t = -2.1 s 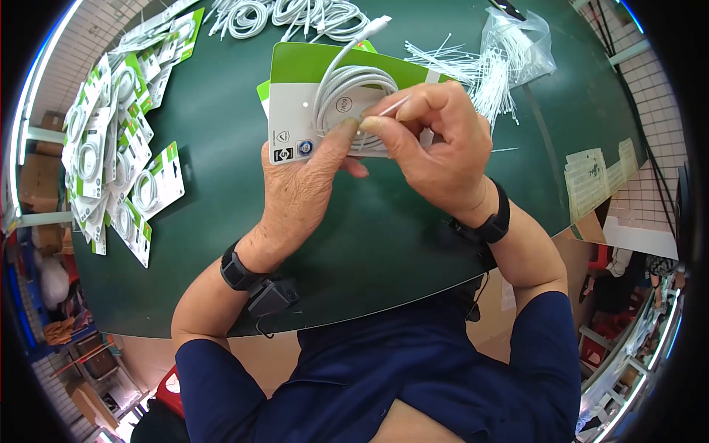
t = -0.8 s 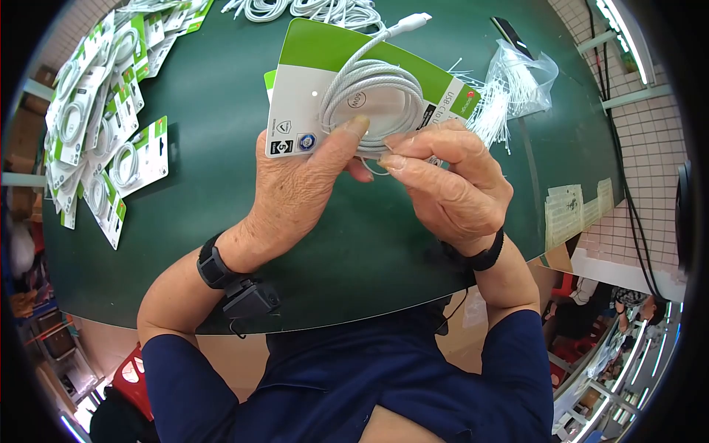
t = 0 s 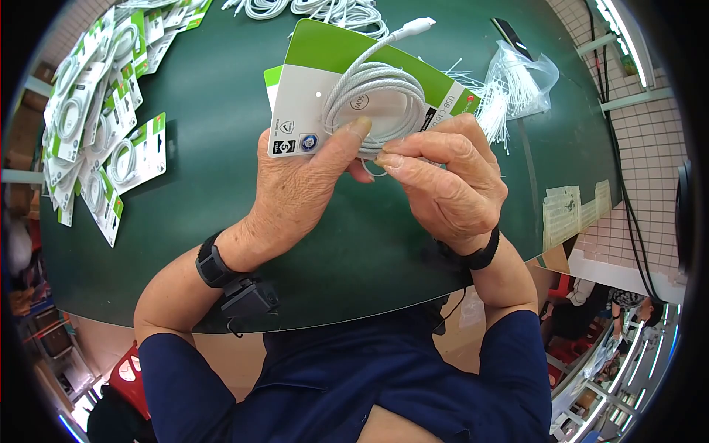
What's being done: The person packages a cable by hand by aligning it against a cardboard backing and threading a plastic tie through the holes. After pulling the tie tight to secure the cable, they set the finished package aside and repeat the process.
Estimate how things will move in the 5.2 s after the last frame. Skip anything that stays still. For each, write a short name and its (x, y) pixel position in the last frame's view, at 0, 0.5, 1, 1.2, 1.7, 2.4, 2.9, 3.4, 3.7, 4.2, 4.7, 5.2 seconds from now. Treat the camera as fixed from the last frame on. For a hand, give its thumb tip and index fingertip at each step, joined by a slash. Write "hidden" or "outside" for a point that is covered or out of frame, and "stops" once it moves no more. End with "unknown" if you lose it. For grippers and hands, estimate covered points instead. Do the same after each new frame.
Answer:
green and white backing card: (367, 100) (365, 100) (378, 104) (378, 103) (378, 111) (405, 158) (410, 176) (411, 153) (395, 160) (377, 124) (396, 130) (386, 158)
coiled white USB cable: (373, 105) (372, 104) (381, 106) (378, 111) (370, 113) (391, 166) (399, 184) (392, 148) (383, 168) (365, 132) (383, 134) (376, 160)
white zip tie: (374, 173) (370, 174) (376, 172) (369, 173) (369, 169) (378, 206) (381, 215) hidden hidden hidden hidden hidden
left hand: (365, 124)/(363, 106) (362, 125)/(361, 111) (370, 133)/(372, 118) (365, 137)/(368, 124) (363, 132)/(366, 120) (376, 171)/(384, 124) (391, 189)/(398, 150) (387, 166)/(384, 126) (381, 171)/(379, 144) (366, 148)/(361, 120) (351, 120)/(345, 40) (344, 150)/(384, 109)
right hand: (385, 162)/(385, 160) (382, 161)/(381, 161) (391, 152)/(391, 146) (387, 161)/(379, 154) (384, 163)/(381, 150) (423, 147)/(397, 130) (410, 180)/(376, 149) (411, 181)/(420, 111) (402, 124)/(401, 125) (446, 110)/(442, 102) (432, 118)/(432, 101) (397, 146)/(406, 126)

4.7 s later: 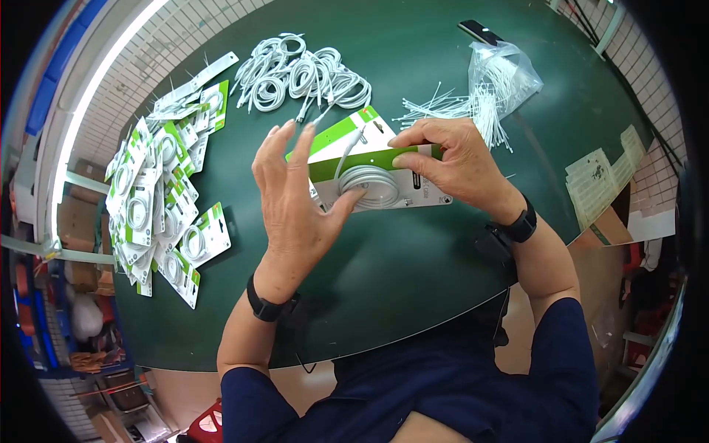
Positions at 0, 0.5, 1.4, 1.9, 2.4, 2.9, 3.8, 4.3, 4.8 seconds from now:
green and white backing card: (374, 179) (381, 201) (378, 198) (376, 199) (384, 192) (379, 192) (412, 217) stops
coiled white USB cable: (367, 186) (373, 205) (374, 201) (373, 202) (370, 201) (361, 202) (396, 224) stops
white zip tie: hidden hidden hidden hidden hidden hidden (421, 122) (397, 163) (391, 171)
left hand: (344, 182)/(313, 132) (353, 203)/(367, 165) (356, 204)/(356, 190) (357, 200)/(359, 192) (352, 201)/(354, 194) (346, 194)/(343, 186) (377, 224)/(379, 220) stops
right hand: (401, 159)/(396, 145) (385, 189)/(382, 173) (387, 187)/(390, 179) (390, 189)/(394, 182) (437, 129)/(442, 124) (438, 131)/(442, 126) (418, 118)/(416, 119) (390, 158)/(396, 166) (385, 165)/(392, 175)

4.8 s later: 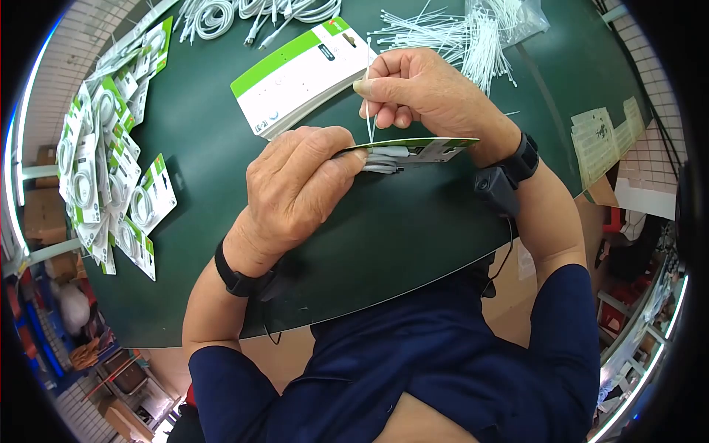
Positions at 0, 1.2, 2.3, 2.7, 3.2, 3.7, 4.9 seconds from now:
green and white backing card: (399, 153) (402, 158) (375, 158) (371, 160) (373, 167) (377, 168) (353, 163)
coiled white USB cable: (378, 162) (385, 166) (358, 164) (361, 163) (363, 167) (367, 169) (345, 165)
white zip tie: (368, 91) (383, 177) (349, 100) (355, 111) (345, 117) (346, 108) (344, 129)
left hand: (347, 160)/(350, 157) (357, 163)/(359, 159) (337, 149)/(339, 132) (338, 147)/(339, 132) (342, 153)/(345, 137) (344, 158)/(348, 142) (325, 146)/(329, 133)
right hand: (359, 83)/(369, 97) (369, 126)/(362, 135) (384, 86)/(373, 66) (355, 120)/(348, 110) (341, 107)/(346, 101) (342, 105)/(342, 95) (359, 143)/(332, 145)

